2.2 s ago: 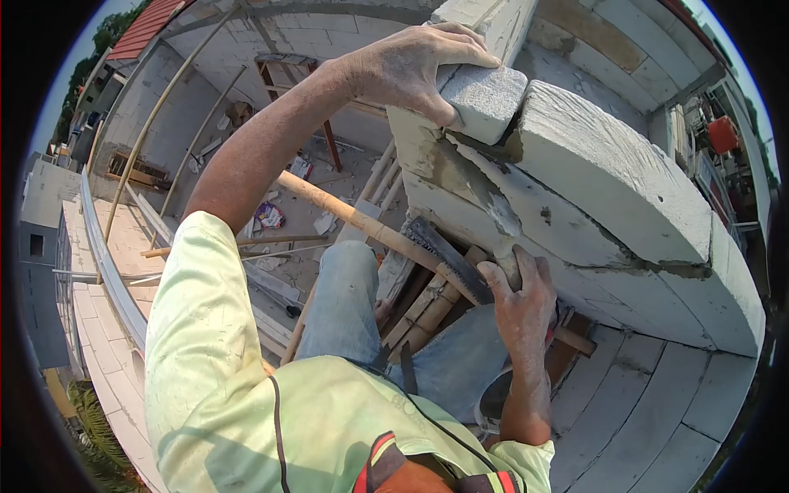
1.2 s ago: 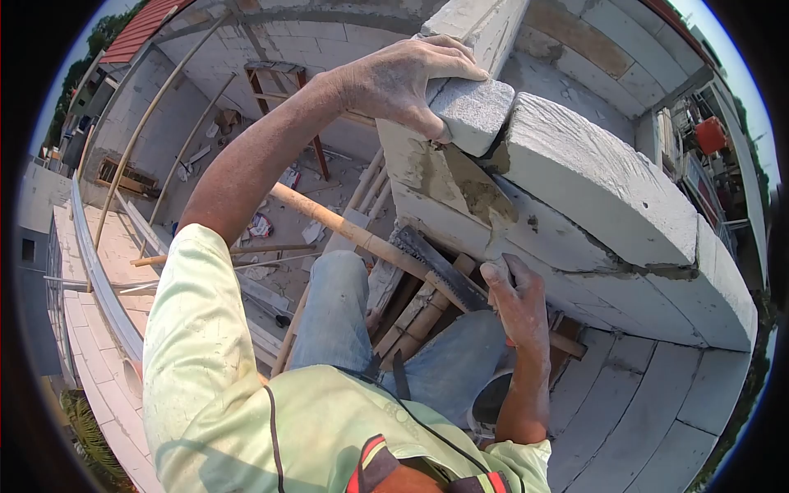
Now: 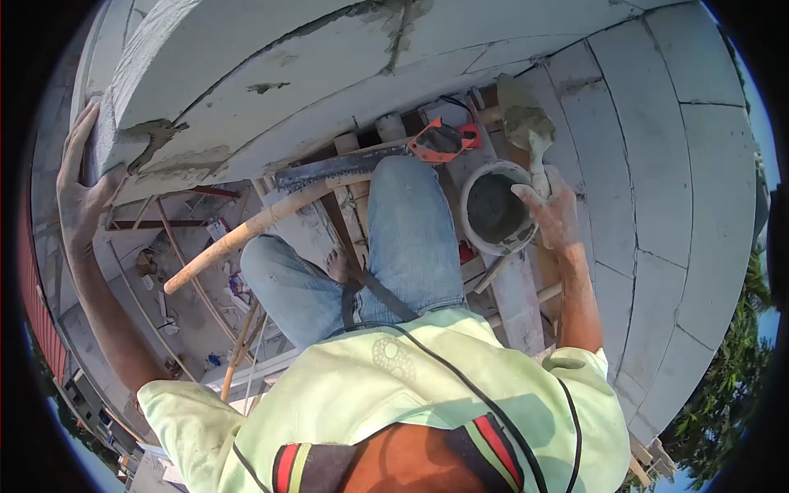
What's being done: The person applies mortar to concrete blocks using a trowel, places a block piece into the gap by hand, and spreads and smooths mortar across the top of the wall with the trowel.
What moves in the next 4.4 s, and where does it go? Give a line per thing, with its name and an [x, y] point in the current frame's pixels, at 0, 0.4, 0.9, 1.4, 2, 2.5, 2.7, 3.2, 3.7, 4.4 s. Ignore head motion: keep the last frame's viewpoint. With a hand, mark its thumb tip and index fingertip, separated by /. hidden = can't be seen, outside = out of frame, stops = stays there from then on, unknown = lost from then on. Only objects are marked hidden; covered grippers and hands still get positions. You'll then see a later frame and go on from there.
pointed masonry trowel with wooden handle: [531, 136] [527, 213] [500, 207] [488, 212] [510, 205] [402, 52] outside [130, 18] hidden hidden
left hand: [116, 167]/[99, 106] [109, 176]/[92, 121] [112, 198]/[92, 142] [110, 195]/[90, 135] [114, 175]/[93, 112] [114, 178]/[92, 118] stops
right hand: [516, 187]/[529, 184] [536, 240]/[545, 235] [497, 230]/[504, 224] [491, 233]/[496, 235] [519, 239]/[519, 233] [496, 179]/[512, 103] [273, 43]/outside unknown

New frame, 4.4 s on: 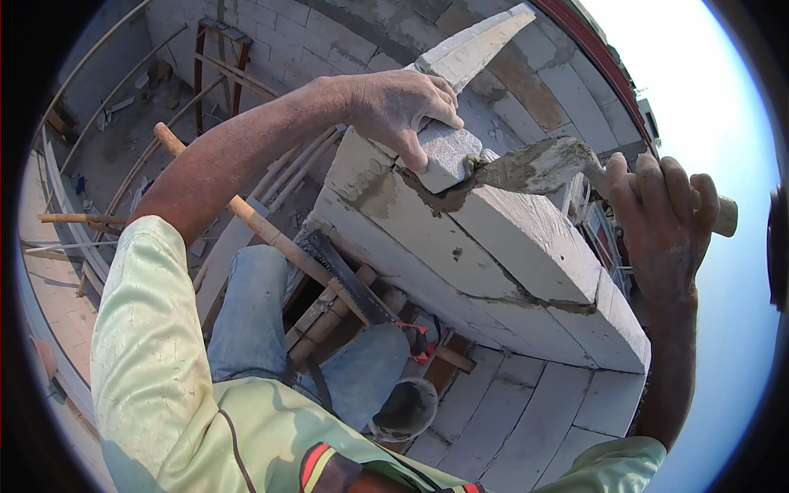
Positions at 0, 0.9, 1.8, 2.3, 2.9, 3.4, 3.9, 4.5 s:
pointed masonry trowel with wooden handle: [557, 165] [560, 190] [552, 181] [563, 189] [581, 199] [621, 238] [491, 416] [416, 419]
right hand: [618, 181]/[620, 175] [618, 225]/[612, 203] [603, 223]/[601, 203] [608, 234]/[606, 213] [613, 243]/[616, 231] [622, 291]/[641, 278] [465, 433]/[467, 432] [405, 431]/[410, 430]

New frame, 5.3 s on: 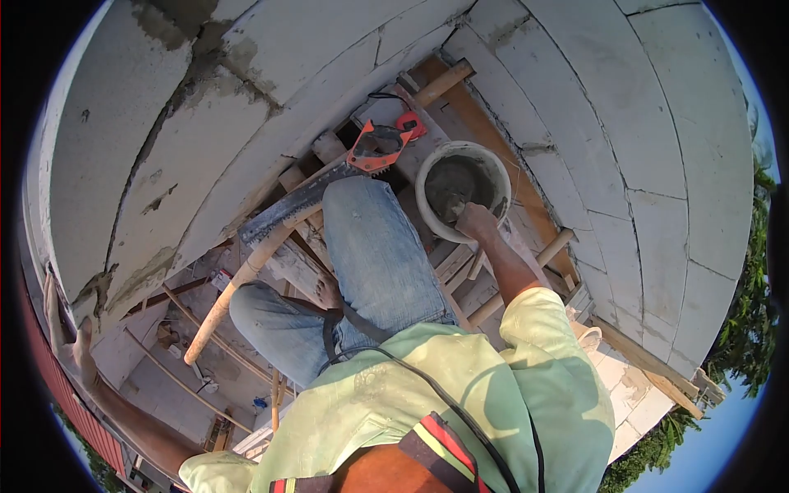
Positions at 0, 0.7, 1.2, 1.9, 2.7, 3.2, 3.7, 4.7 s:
pointed masonry trowel with wooden handle: [457, 207] [465, 178] [451, 191] [478, 175] hidden [56, 257] hidden hidden
right hand: [464, 220]/[465, 219] [468, 202]/[472, 197] [461, 210]/[465, 206] [489, 209]/[487, 198] unknown

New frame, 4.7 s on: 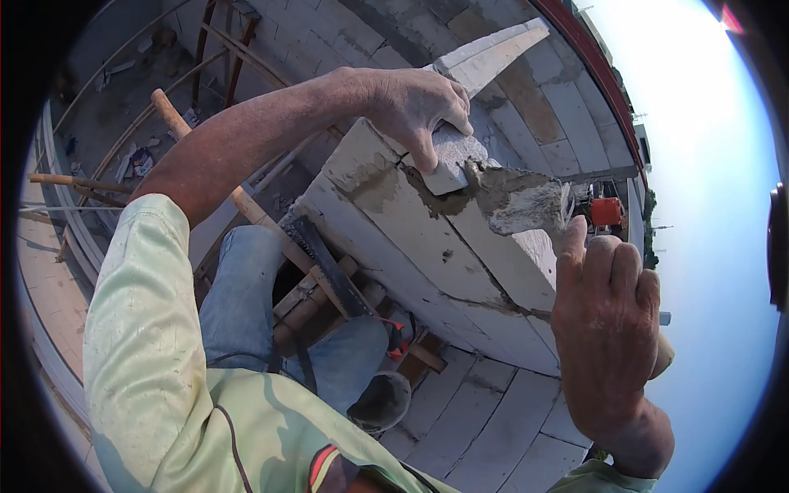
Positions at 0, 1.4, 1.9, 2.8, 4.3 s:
pointed masonry trowel with wooden handle: [535, 205] [539, 204] [542, 203] [534, 224] [539, 237]
right hand: [586, 277]/[587, 227] [597, 272]/[595, 232] [595, 274]/[590, 234] [571, 300]/[574, 261] [586, 304]/[587, 269]

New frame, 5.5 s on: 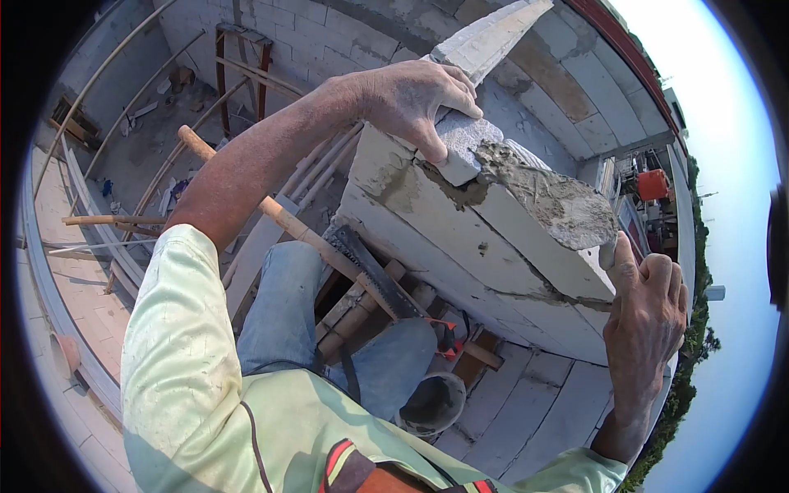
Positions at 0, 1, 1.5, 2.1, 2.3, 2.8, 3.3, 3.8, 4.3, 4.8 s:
pointed masonry trowel with wooden handle: [572, 212] [563, 208] [561, 201] [597, 242] [556, 244] [511, 205] [527, 202] [550, 278] [515, 262] [496, 269]
left hand: [430, 150]/[471, 111] [427, 150]/[473, 113] [427, 151]/[475, 113] [426, 152]/[472, 113] [424, 148]/[471, 112] [433, 149]/[478, 114] [437, 147]/[488, 98] [437, 153]/[487, 108] stops
right hand: [634, 278]/[627, 240] [602, 285]/[604, 246] [600, 278]/[602, 234] [555, 326]/[586, 285] [545, 338]/[538, 307] [488, 260]/[459, 272] [489, 256]/[493, 272] [514, 348]/[541, 323] [513, 340]/[538, 297] [510, 347]/[523, 307]

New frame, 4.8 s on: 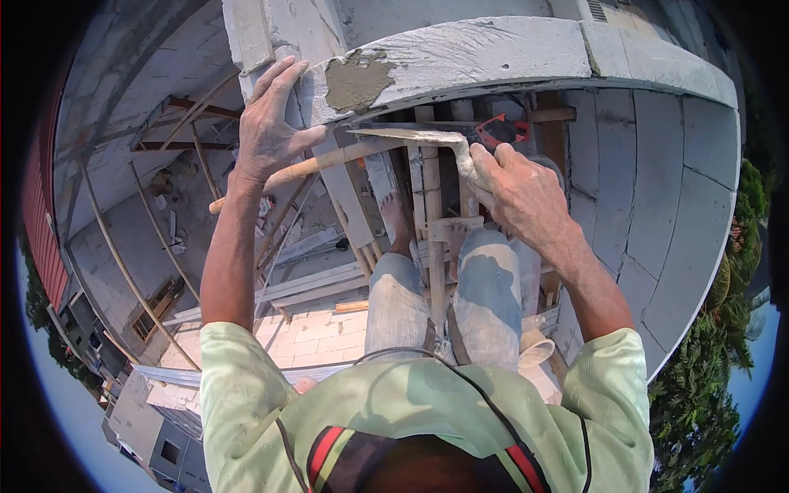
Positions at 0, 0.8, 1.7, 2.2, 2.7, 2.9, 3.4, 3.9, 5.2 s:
pointed masonry trowel with wooden handle: [438, 138] [441, 124] [406, 138] [399, 123] [456, 132] [477, 152] [679, 13] outside outside
left hand: [314, 124]/[307, 62] [318, 123]/[310, 65] [328, 126]/[306, 71] [341, 115]/[319, 61] [332, 120]/[308, 66] [333, 128]/[302, 67] [292, 109]/[230, 102] [295, 102]/[242, 96] [301, 87]/[249, 89]
right hand: [495, 185]/[481, 151] [485, 175]/[488, 154] [397, 192]/[405, 185] [385, 167]/[391, 167] [438, 165]/[448, 161] [457, 182]/[469, 177] [645, 35]/[666, 48] [626, 9]/[641, 14] [609, 12]/[633, 21]

